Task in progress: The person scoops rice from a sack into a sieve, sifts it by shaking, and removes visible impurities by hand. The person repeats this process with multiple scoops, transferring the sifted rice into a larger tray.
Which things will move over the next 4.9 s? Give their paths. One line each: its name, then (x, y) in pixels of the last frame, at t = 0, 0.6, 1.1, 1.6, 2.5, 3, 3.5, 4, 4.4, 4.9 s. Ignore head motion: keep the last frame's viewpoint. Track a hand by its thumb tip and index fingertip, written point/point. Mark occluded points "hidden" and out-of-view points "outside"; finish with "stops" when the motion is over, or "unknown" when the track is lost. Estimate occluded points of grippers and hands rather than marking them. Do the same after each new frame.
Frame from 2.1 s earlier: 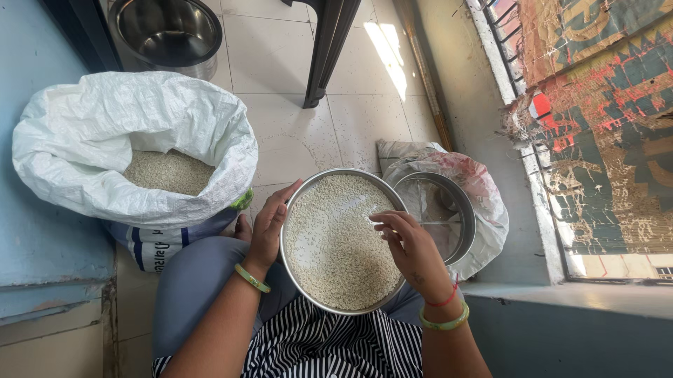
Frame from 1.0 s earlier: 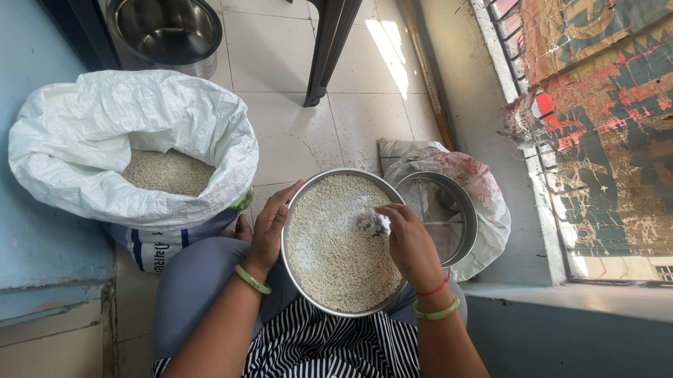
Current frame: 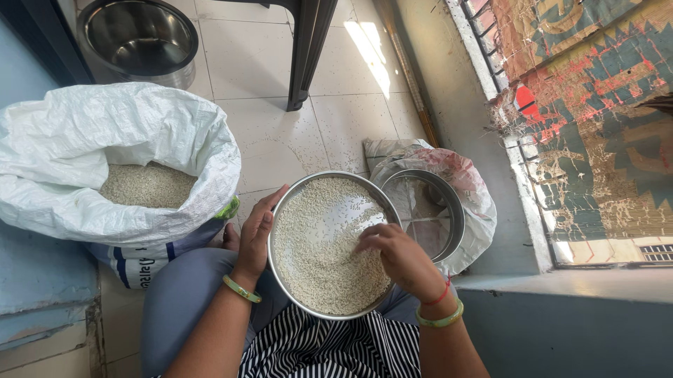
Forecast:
right hand: (384, 250)/(357, 250) (352, 251)/(327, 243) (335, 205)/(314, 186) (355, 241)/(344, 232) (376, 223)/(359, 209) (359, 236)/(326, 222) (382, 224)/(365, 202) (352, 205)/(337, 178) (292, 270)/(277, 244) (346, 245)/(337, 241)

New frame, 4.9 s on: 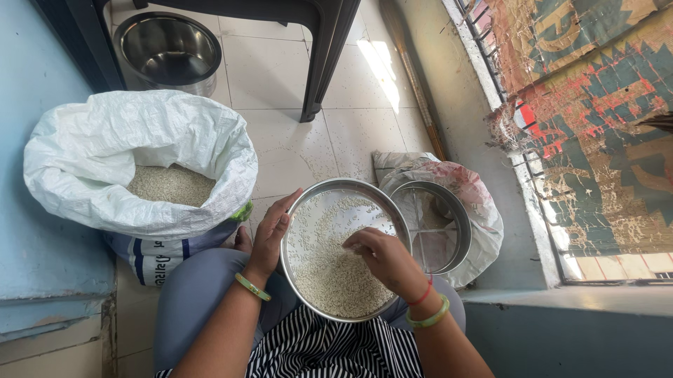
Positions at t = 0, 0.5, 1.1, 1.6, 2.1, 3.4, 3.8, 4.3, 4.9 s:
round steel tray: (345, 250) (346, 249) (346, 249) (348, 251) (349, 253) (358, 355) (359, 342) (353, 312) (343, 285)
left hand: (286, 214)/(299, 191) (288, 214)/(300, 192) (290, 212)/(300, 191) (291, 215)/(301, 193) (292, 223)/(298, 198) outside/(277, 324) (285, 374)/(281, 318) (287, 343)/(276, 294) (279, 307)/(268, 264)
right hand: (355, 250)/(347, 246) (388, 257)/(367, 246) (393, 312)/(367, 310) (365, 252)/(348, 233) (409, 280)/(415, 255) outside/(432, 331) (433, 366)/(431, 320) (426, 337)/(424, 294) (411, 308)/(411, 270)

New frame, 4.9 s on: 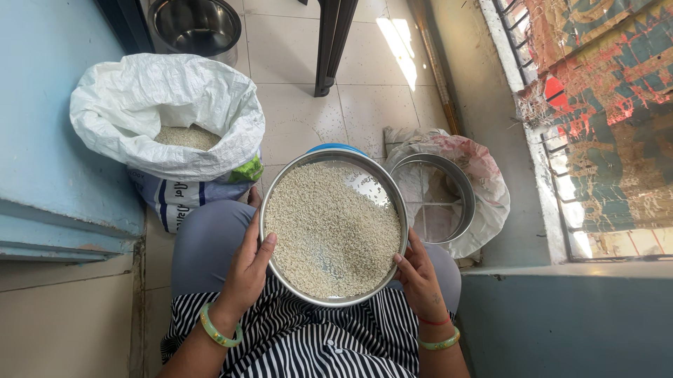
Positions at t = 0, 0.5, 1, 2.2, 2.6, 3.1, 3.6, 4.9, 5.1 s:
round steel tray: (333, 228) (359, 213) (362, 215) (344, 229) (345, 228) (331, 131) (248, 72) (176, 86) (305, 79)
large white sack with blue and green print: (170, 128) (170, 128) (170, 128) (170, 128) (170, 128) (185, 124) (168, 130) (174, 127) (173, 125)
left hand: (271, 235)/(265, 200) (294, 225)/(291, 200) (298, 227)/(294, 203) (277, 224)/(276, 195) (272, 210)/(273, 182) (237, 157)/(230, 146) (234, 179)/(230, 169) (227, 179)/(225, 170) (228, 176)/(226, 168)
right hand: (398, 256)/(402, 224) (418, 244)/(427, 212) (422, 245)/(429, 215) (409, 250)/(397, 238) (405, 254)/(395, 240) (384, 165)/(381, 162) (304, 104)/(297, 92) (258, 134)/(256, 106) (345, 138)/(351, 119)

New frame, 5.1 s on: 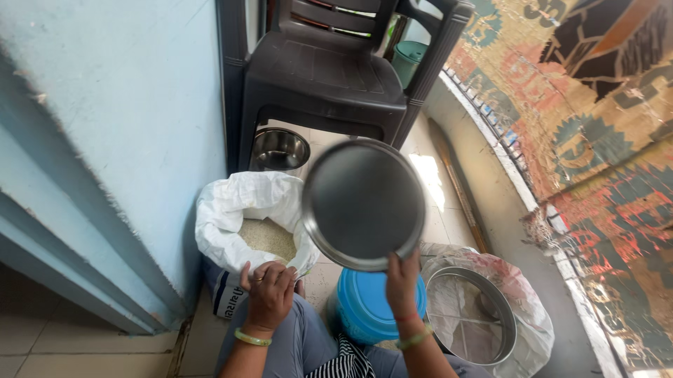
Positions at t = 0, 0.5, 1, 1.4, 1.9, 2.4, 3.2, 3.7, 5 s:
round steel tray: (364, 205) (397, 293) (384, 294) (380, 290) (378, 294) (376, 297) (358, 305) (370, 307) (337, 282)
round metal sieve: (468, 316) (468, 316) (468, 316) (468, 316) (468, 316) (468, 316) (468, 316) (466, 331) (467, 226)
large white sack with blue and green print: (257, 231) (266, 227) (270, 238) (272, 223) (274, 227) (294, 220) (351, 225) stops
left hand: (295, 277)/(294, 270) (307, 261)/(300, 246) (307, 283)/(296, 283) (288, 204)/(275, 179) (275, 174)/(275, 170) (312, 282)/(299, 259) (274, 255)/(268, 234) (352, 327)/(346, 321) (325, 289)/(320, 271)
right hand: (394, 253)/(399, 238) (434, 342)/(430, 331) (430, 339)/(424, 327) (466, 335)/(438, 320) (435, 336)/(417, 321) (432, 336)/(415, 323) (433, 345)/(414, 332) (496, 356)/(517, 364) (497, 288)/(524, 274)

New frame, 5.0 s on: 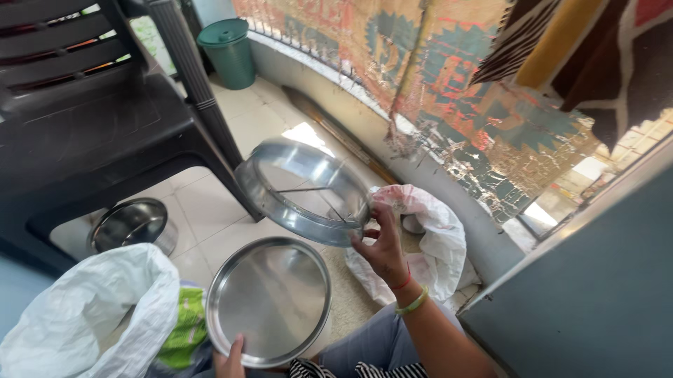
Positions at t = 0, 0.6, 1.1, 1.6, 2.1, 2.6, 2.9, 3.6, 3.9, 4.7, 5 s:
round steel tray: (268, 301) (273, 309) (264, 299) (264, 277) stops
round metal sieve: (305, 192) (266, 277) (352, 208) (343, 222) (316, 228) (296, 232) stops
small steel bowl: (412, 223) (412, 223) (412, 223) (412, 223) (418, 222) (416, 223) (419, 220) (421, 241) (423, 224) (427, 236) (424, 234)
white sack with red markings: (410, 244) (410, 244) (410, 244) (410, 244) (410, 244) (408, 241) (412, 239) (427, 231) (418, 228) (414, 245) (409, 244)
left hand: (240, 331)/(228, 315) (242, 331)/(225, 319) (258, 334)/(244, 326) (349, 266)/(345, 267) (321, 254)/(335, 247) (377, 243)/(350, 249) (386, 251)/(360, 250) (391, 203)/(380, 189) (382, 205)/(368, 190) (369, 226)/(360, 205) (377, 221)/(369, 210)
right hand: (351, 236)/(364, 208) (318, 287)/(318, 258) (377, 238)/(382, 228) (376, 246)/(373, 245) (416, 222)/(411, 229) (415, 231)/(430, 227) (416, 226)/(431, 216) (436, 242)/(443, 232) (434, 228)/(440, 219) (426, 239)/(438, 232) (426, 242)/(437, 234)

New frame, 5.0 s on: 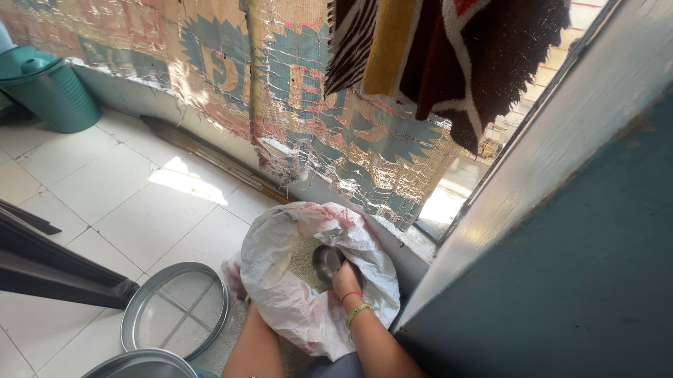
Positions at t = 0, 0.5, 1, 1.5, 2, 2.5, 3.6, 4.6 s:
round steel tray: (140, 370) (140, 370) (140, 370) (140, 370) (140, 370) outside outside outside
round metal sieve: (176, 312) (176, 312) (176, 312) (176, 312) (176, 312) (176, 312) (179, 320) (264, 368)
small steel bowl: (329, 261) hidden hidden hidden hidden (324, 303) (309, 274) (339, 262)
white sack with red markings: (319, 275) (326, 269) (313, 271) (310, 276) (311, 280) (310, 300) stops
left hand: (277, 262)/(265, 252) (274, 238)/(275, 245) (257, 306)/(228, 300) (265, 314)/(233, 291) (271, 340)/(236, 316) outside (200, 337)/(214, 346) outside
right hand: (335, 268)/(345, 254) (339, 261)/(348, 255) (336, 250)/(339, 244) (292, 254)/(296, 241) (301, 260)/(310, 246) (331, 315)/(342, 292) (321, 287)/(324, 269) (349, 278)/(356, 259)

